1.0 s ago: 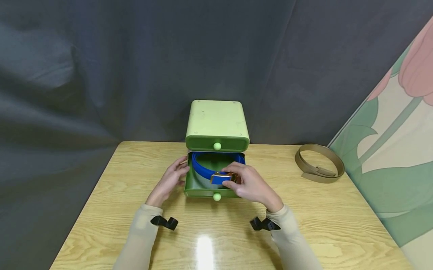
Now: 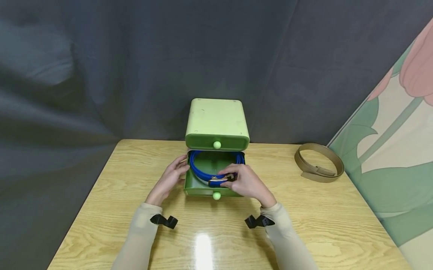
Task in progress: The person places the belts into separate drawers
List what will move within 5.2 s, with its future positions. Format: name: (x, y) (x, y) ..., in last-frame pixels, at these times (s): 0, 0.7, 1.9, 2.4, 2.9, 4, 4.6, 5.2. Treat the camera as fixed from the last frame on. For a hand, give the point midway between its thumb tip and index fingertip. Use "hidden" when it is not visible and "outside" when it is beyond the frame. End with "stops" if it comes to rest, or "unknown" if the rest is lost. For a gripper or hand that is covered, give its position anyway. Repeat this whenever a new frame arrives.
right hand: (224, 180) (227, 186) (228, 180) (229, 194) (221, 201) (219, 199) stops

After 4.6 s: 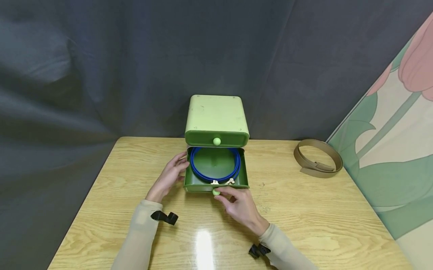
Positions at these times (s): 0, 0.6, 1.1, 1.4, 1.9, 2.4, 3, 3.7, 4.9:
right hand: (219, 196) (220, 194) (220, 192) (220, 191) (220, 189) (220, 187) (220, 185) (219, 183) (220, 179)

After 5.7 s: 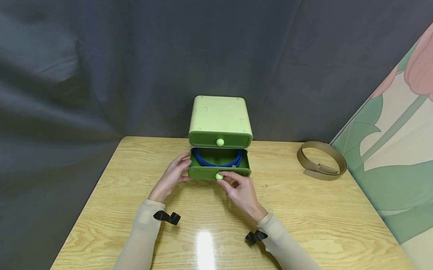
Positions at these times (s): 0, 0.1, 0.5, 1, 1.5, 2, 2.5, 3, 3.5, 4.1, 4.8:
right hand: (222, 178) (222, 178) (222, 177) (222, 176) (222, 175) (222, 174) (223, 174) (223, 172) stops

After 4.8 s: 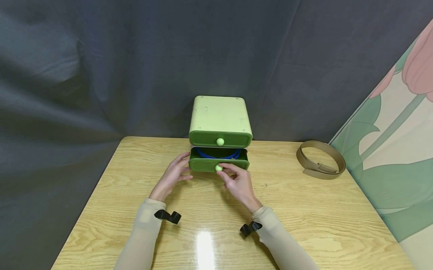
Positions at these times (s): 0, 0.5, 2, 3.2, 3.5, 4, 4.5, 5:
right hand: (222, 169) (222, 169) (222, 164) (222, 161) (222, 160) (222, 158) (223, 156) (225, 160)

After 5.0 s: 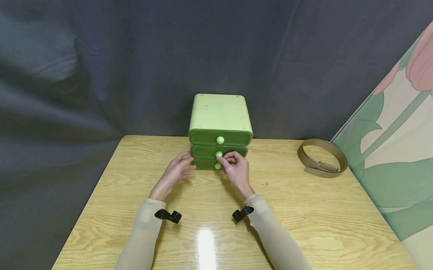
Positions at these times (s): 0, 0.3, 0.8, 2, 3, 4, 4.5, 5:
right hand: (225, 159) (224, 159) (223, 164) (222, 163) (220, 168) (219, 171) stops

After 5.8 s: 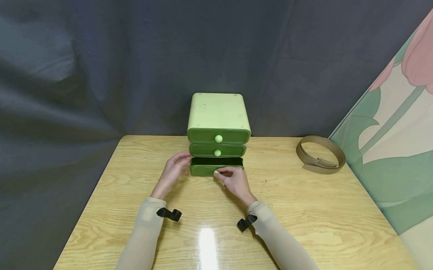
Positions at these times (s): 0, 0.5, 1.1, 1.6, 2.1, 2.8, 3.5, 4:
green drawer with round knob: (216, 167) (217, 168) (217, 168) (217, 169) (217, 172) (217, 173) (217, 175) (217, 177)
left hand: (194, 155) (196, 158) (196, 161) stops
right hand: (220, 173) (220, 174) (220, 176) (220, 178) (220, 183) (219, 188) (219, 193) (220, 197)

